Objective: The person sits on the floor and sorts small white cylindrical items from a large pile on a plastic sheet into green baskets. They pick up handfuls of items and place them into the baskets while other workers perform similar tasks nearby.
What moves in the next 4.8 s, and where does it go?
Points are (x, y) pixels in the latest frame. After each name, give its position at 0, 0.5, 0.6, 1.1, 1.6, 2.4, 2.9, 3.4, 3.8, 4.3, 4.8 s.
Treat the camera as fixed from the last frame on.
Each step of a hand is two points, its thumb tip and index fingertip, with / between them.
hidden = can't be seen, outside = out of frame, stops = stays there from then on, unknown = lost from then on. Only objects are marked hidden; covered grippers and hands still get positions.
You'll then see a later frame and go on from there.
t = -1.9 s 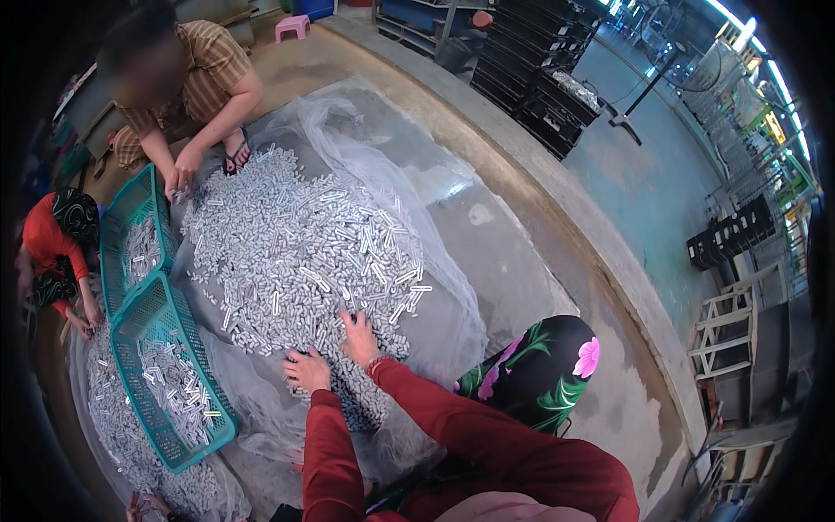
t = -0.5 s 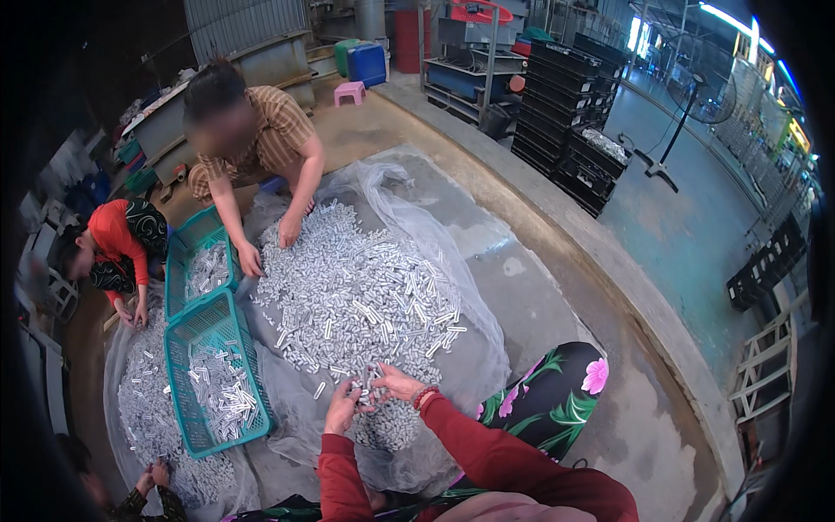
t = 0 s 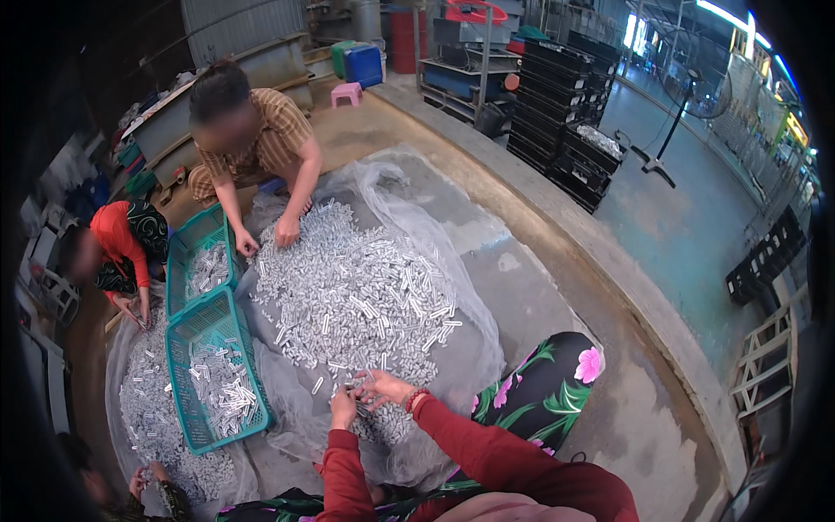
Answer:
handful of long white plastic pieces: (350, 390) hidden hidden hidden (347, 398) hidden hidden (364, 379) hidden hidden hidden
left hand: (358, 390)/(354, 387) (361, 396)/(352, 390) (351, 392)/(344, 388) (365, 402)/(348, 405) (347, 386)/(352, 387) (348, 384)/(352, 391) (374, 371)/(371, 372) (345, 371)/(355, 363) (303, 365)/(318, 356) (348, 359)/(345, 355) (365, 389)/(348, 382)
right hand: (367, 382)/(360, 379) (386, 375)/(381, 370) (390, 367)/(389, 359) (378, 410)/(384, 395) (405, 358)/(402, 360) (383, 366)/(387, 368) (401, 338)/(398, 343) (370, 353)/(368, 347) (357, 369)/(353, 343) (441, 322)/(459, 310) (400, 362)/(406, 347)

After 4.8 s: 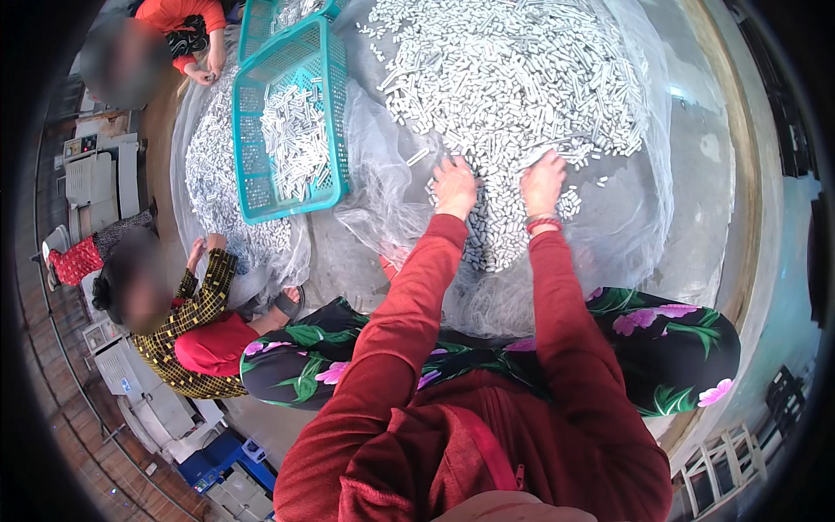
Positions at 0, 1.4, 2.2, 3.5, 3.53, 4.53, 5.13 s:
handful of long white plastic pieces: hidden (544, 176) hidden (552, 177) (556, 180) (508, 185) (522, 191)
handful of long white plastic pieces: hidden hidden hidden hidden hidden (483, 195) (450, 205)
left hand: (474, 181)/(455, 164) (495, 184)/(495, 177) (429, 157)/(415, 154) (453, 163)/(442, 164) (450, 165)/(445, 166) (492, 197)/(490, 187) (439, 201)/(454, 189)
right hand: (533, 168)/(549, 153) (560, 175)/(555, 165) (509, 172)/(529, 162) (561, 165)/(552, 160) (561, 165)/(552, 161) (502, 173)/(508, 170) (532, 157)/(514, 169)

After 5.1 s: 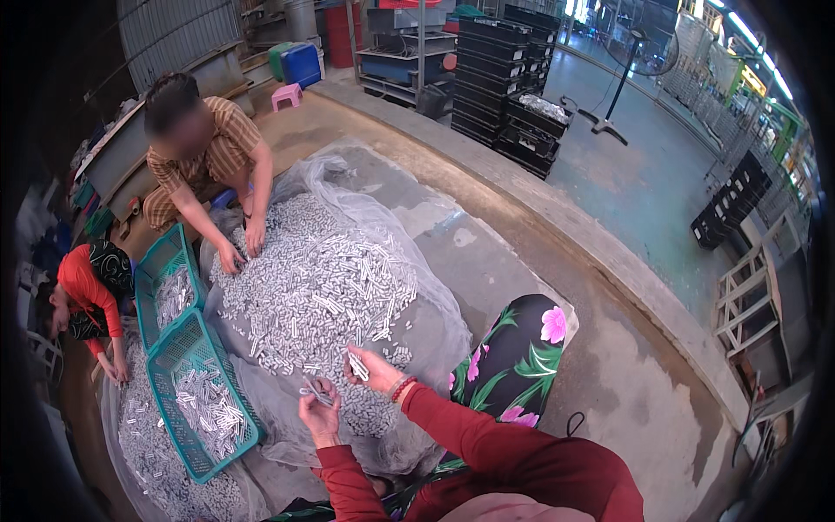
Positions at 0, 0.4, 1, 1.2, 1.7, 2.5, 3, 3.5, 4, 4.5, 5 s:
handful of long white plastic pieces: (357, 367) (331, 388) hidden hidden hidden hidden hidden hidden hidden hidden hidden
handful of long white plastic pieces: hidden hidden hidden hidden hidden hidden hidden (363, 389) (371, 368) (355, 376) (355, 379)
left hand: (309, 391)/(314, 382) (314, 396)/(334, 377) (216, 360)/(233, 345) (297, 353)/(290, 354) (323, 351)/(305, 359) (338, 388)/(336, 381) (376, 430)/(368, 416) (324, 389)/(323, 385) (351, 382)/(346, 381) (345, 376)/(340, 378) (309, 374)/(314, 378)
right hand: (349, 345)/(344, 357) (321, 395)/(319, 377) (395, 322)/(392, 304) (398, 300)/(420, 291) (343, 343)/(356, 328) (360, 377)/(346, 370) (360, 365)/(361, 347) (365, 396)/(361, 385) (368, 362)/(366, 358) (356, 370)/(351, 373) (349, 378)/(349, 378)

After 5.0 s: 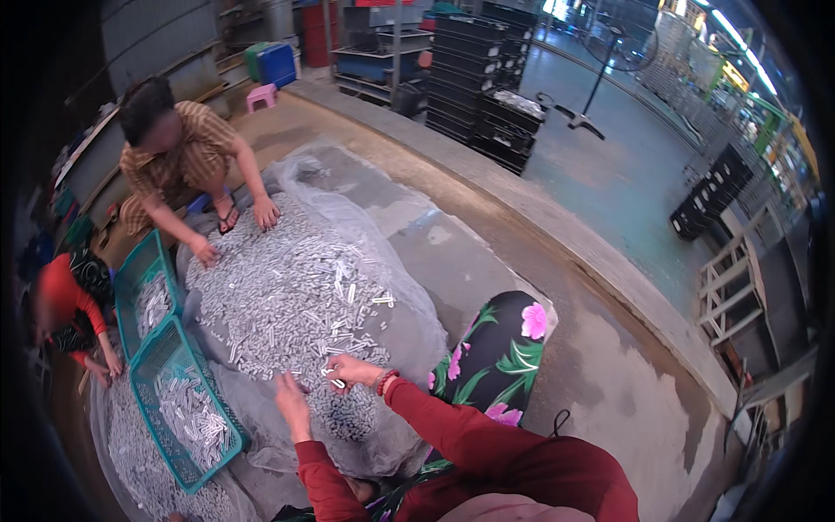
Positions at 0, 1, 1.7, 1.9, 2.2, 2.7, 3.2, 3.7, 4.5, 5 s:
left hand: (287, 375)/(292, 379) (212, 385)/(220, 373) (340, 376)/(336, 369) (313, 372)/(310, 366) (340, 356)/(335, 349) (321, 380)/(319, 385) (287, 371)/(304, 373) (325, 390)/(317, 393) (333, 352)/(316, 356) (327, 377)/(331, 386)
right hand: (328, 377)/(328, 377) (355, 343)/(358, 322) (366, 372)/(362, 357) (350, 362)/(344, 352) (352, 335)/(357, 330) (336, 374)/(340, 365) (336, 359)/(343, 361) (335, 358)/(343, 350) (346, 339)/(356, 342) (334, 353)/(338, 347)

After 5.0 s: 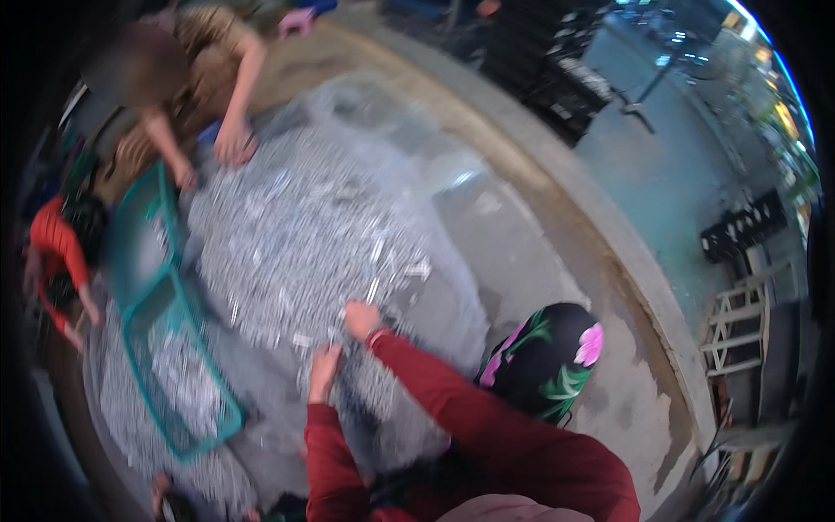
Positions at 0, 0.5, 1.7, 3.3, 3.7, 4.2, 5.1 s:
handful of long white plastic pieces: hidden (310, 349) (324, 365) (309, 354) (346, 357) (327, 361) (329, 350)
left hand: (339, 344)/(341, 354) (322, 350)/(323, 346) (304, 358)/(315, 345) (300, 343)/(307, 344) (346, 344)/(351, 350) (306, 346)/(328, 338) (305, 344)/(316, 340)
right hand: (349, 314)/(353, 307) (337, 327)/(342, 336) (313, 360)/(309, 343) (334, 334)/(333, 339) (357, 318)/(354, 325) (338, 353)/(336, 338) (341, 331)/(339, 322)

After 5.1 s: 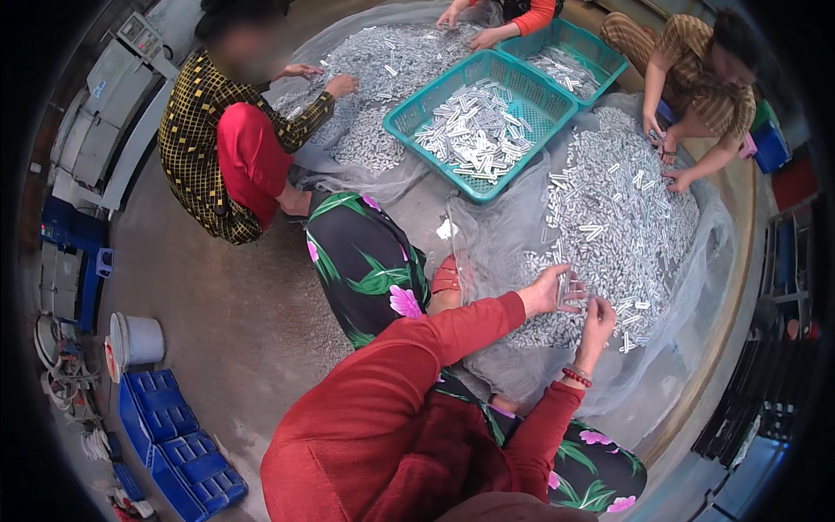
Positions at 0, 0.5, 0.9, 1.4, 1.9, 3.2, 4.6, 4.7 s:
left hand: (568, 266)/(575, 276) (536, 139)/(553, 154) (559, 327)/(565, 321) (553, 251)/(536, 238) (556, 269)/(556, 259) (534, 282)/(532, 267) (529, 320)/(527, 311) (518, 319)/(519, 312)
right hand: (593, 300)/(596, 296) (639, 313)/(646, 311) (634, 320)/(650, 329) (638, 296)/(652, 309) (571, 289)/(583, 285) (551, 300)/(562, 303) (581, 321)/(588, 312) (565, 322)/(576, 316)

